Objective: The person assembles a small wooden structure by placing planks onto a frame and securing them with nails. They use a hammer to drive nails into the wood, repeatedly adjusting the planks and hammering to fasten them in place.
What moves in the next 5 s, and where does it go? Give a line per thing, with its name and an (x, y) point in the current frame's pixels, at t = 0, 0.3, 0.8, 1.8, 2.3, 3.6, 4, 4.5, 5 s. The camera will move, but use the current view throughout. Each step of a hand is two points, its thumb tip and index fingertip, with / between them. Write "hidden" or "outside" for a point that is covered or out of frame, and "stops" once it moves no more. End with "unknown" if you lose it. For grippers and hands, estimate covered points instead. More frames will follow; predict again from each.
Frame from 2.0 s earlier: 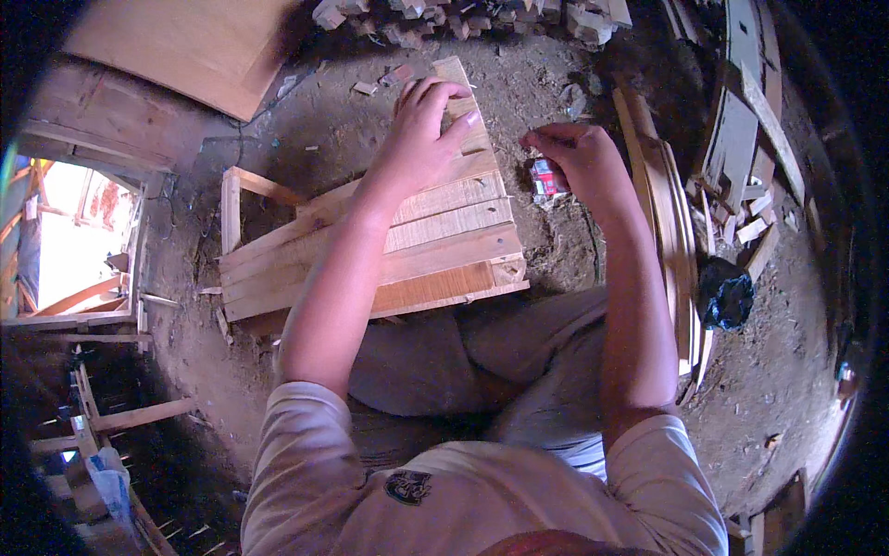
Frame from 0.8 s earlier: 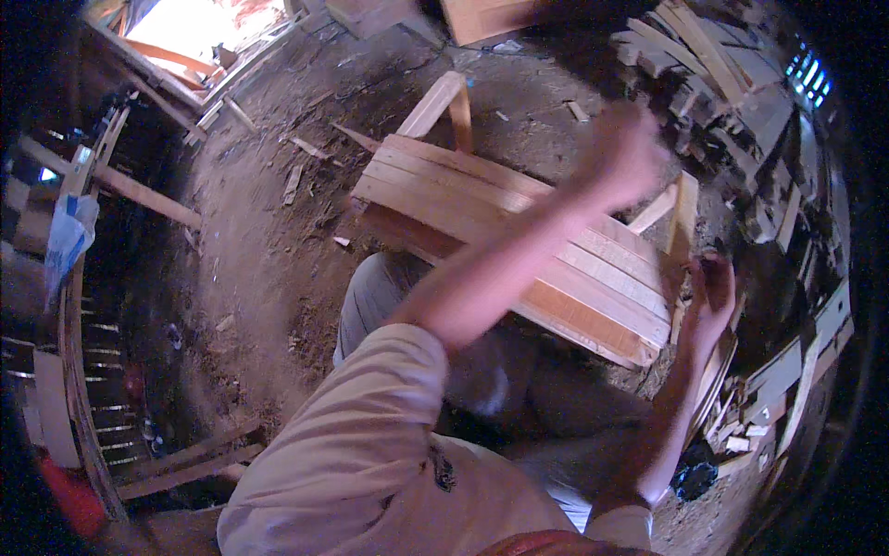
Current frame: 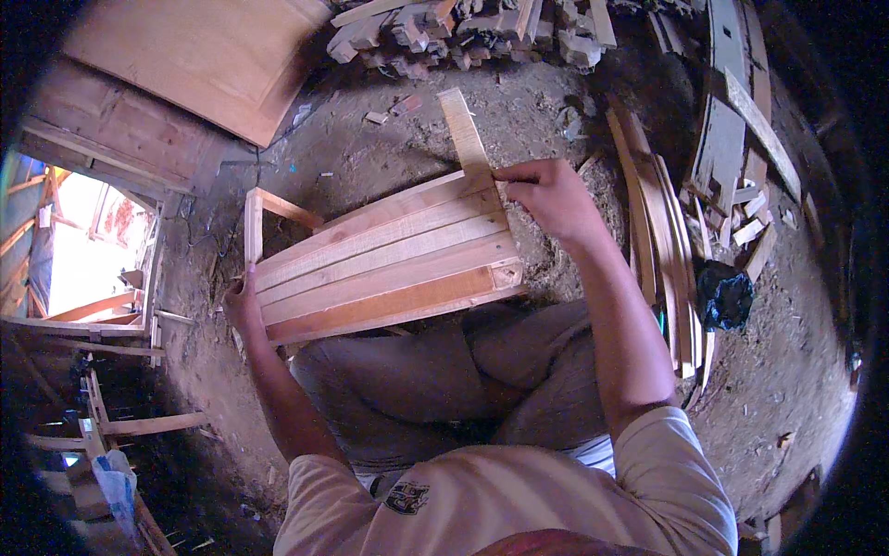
green-handled claw hammer: hidden hidden hidden hidden hidden hidden hidden (656, 337) (691, 242)
small metal nail: (493, 177) (501, 171) (503, 151) (484, 161) (477, 164) (465, 165) (476, 167) (488, 169) (500, 171)
left hand: (250, 268)/(241, 285) (250, 266)/(247, 281) (255, 264)/(252, 283) (253, 267)/(247, 283) (253, 265)/(250, 281) (471, 174)/(471, 166) (470, 170)/(465, 171) (464, 167)/(455, 171) (492, 167)/(485, 166)
right hand: (508, 192)/(500, 175) (510, 184)/(506, 167) (504, 155)/(507, 150) (483, 157)/(486, 152) (482, 161)/(480, 148) (482, 179)/(479, 156) (648, 154)/(650, 138) (650, 378)/(663, 374) (692, 319)/(697, 308)

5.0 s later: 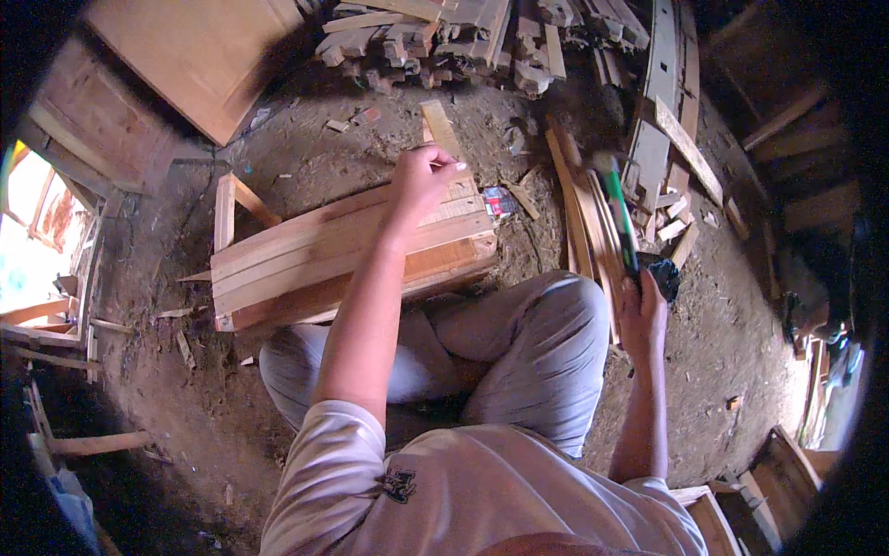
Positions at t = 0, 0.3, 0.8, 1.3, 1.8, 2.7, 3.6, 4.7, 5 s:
green-handled claw hammer: (622, 225) (525, 183) (518, 188) (527, 168) (521, 189) (523, 180) (520, 170) (555, 158) (510, 194)
left hand: (459, 167)/(452, 166) (464, 163)/(459, 162) (462, 164)/(456, 164) (465, 166)/(456, 166) (466, 166)/(457, 167) (403, 170)/(388, 193) (404, 171)/(394, 191) stops
right hand: (630, 283)/(632, 276) (568, 242)/(570, 218) (556, 242)/(562, 215) (559, 242)/(568, 212) (559, 250)/(567, 219) (556, 254)/(557, 212) (565, 246)/(562, 201) (580, 250)/(589, 209) (562, 265)/(560, 216)

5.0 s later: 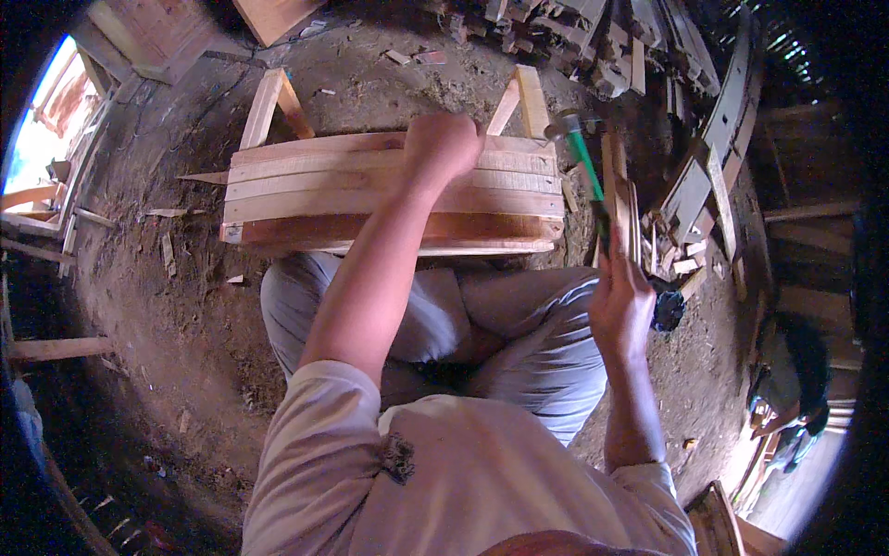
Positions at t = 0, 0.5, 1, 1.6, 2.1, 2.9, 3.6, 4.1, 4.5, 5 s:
green-handled claw hammer: (593, 188) (643, 174) (731, 196) (679, 180) (705, 196) (600, 196) (595, 197) (703, 175) (696, 196) (576, 202)
right hand: (620, 270)/(635, 225) (642, 265)/(660, 227) (658, 271)/(686, 243) (651, 273)/(674, 240) (647, 278)/(666, 247) (623, 277)/(634, 237) (619, 269)/(630, 233) (648, 273)/(673, 240) (627, 277)/(651, 243) (598, 276)/(607, 236)

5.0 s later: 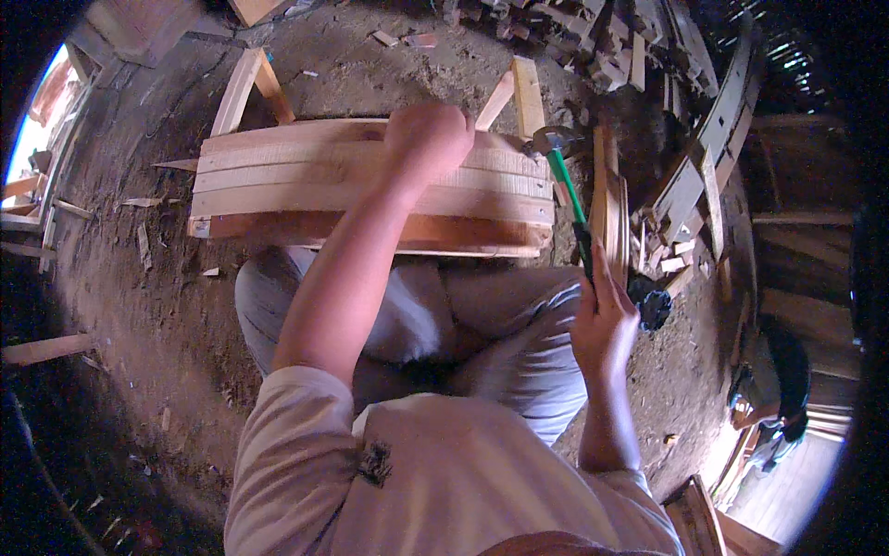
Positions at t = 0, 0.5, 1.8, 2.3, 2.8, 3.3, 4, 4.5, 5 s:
green-handled claw hammer: (574, 203) (633, 173) (596, 325) (596, 325) hidden hidden hidden hidden (672, 273)
small metal nail: hidden hidden hidden hidden hidden (211, 136) (222, 130) (225, 130) (235, 118)
left hand: (464, 121)/(446, 132) (460, 119)/(440, 134) (425, 103)/(387, 122) (520, 168)/(511, 144) (444, 328)/(447, 309) (211, 133)/(211, 133) (219, 128)/(218, 128) (222, 128)/(221, 128) (230, 120)/(233, 116)
right hand: (590, 280)/(603, 239) (622, 280)/(650, 242) (635, 307)/(633, 305) (664, 312)/(662, 305) (558, 313)/(564, 295) (569, 345)/(574, 341) (570, 352)/(573, 349) (590, 349)/(590, 345) (675, 310)/(665, 296)

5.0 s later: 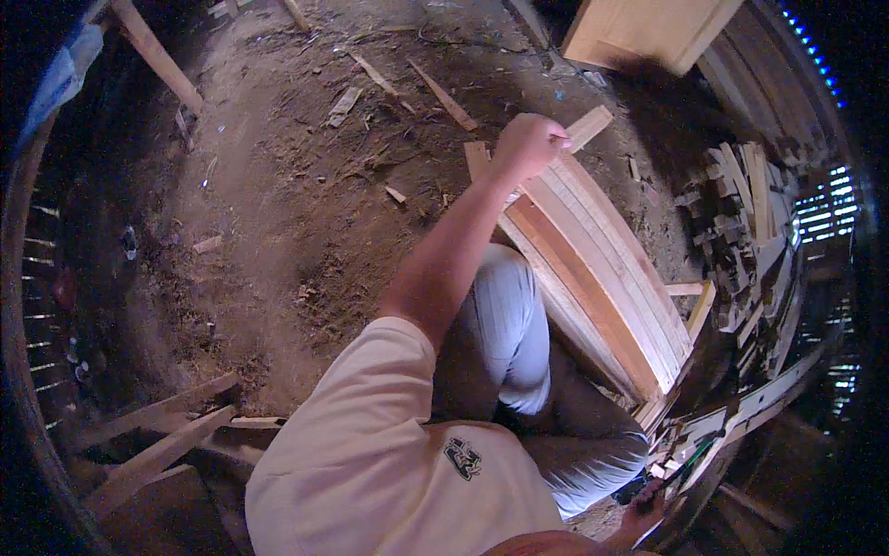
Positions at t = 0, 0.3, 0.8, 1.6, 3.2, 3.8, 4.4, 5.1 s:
slatted wooden frame: (597, 264) (597, 264) (597, 264) (597, 264) (597, 264) (582, 251) (571, 249) (581, 259)
green-handled claw hammer: (685, 466) (714, 409) (654, 214) (639, 163) (632, 179) (670, 156) (633, 158) (625, 175)
left hand: (566, 142)/(566, 140) (569, 145)/(568, 142) (565, 145)/(569, 145) (554, 148)/(562, 141) (527, 168)/(525, 167) (501, 149)/(509, 171) (543, 138)/(552, 148) (548, 133)/(554, 149)
right hand: (660, 493)/(660, 481) (679, 456)/(686, 433) (658, 274)/(654, 263) (640, 240)/(651, 210) (634, 240)/(646, 213) (657, 229)/(673, 204) (640, 230)/(652, 200) (644, 239)/(657, 207)

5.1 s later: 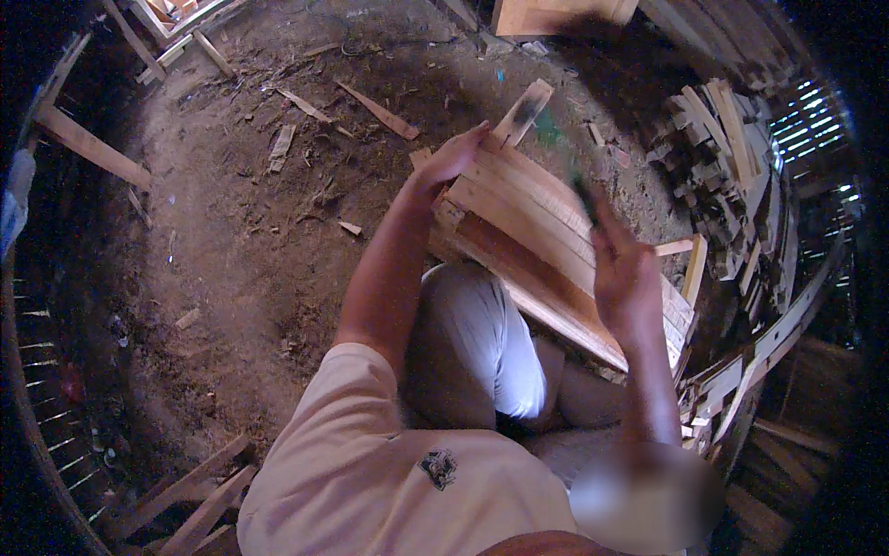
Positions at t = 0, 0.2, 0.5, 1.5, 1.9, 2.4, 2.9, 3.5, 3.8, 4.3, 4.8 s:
green-handled claw hammer: (567, 163) (597, 130) (617, 132) (613, 130) (588, 140) (581, 134) (557, 168) (584, 154) (588, 145) (622, 110) (546, 173)
left hand: (483, 124)/(495, 138) (474, 128)/(487, 138) (481, 131)/(498, 145) (480, 128)/(490, 144) (473, 140)/(474, 160) (468, 144)/(469, 170) (466, 147)/(466, 169) (431, 171)/(458, 185) (423, 195)/(450, 194) stops
right hand: (607, 226)/(616, 185) (610, 221)/(619, 181) (613, 223)/(621, 180) (618, 224)/(626, 181) (607, 224)/(611, 182) (604, 226)/(607, 182) (601, 234)/(602, 192) (595, 240)/(600, 194) (597, 234)/(595, 189) (612, 213)/(615, 166) (587, 237)/(585, 190)

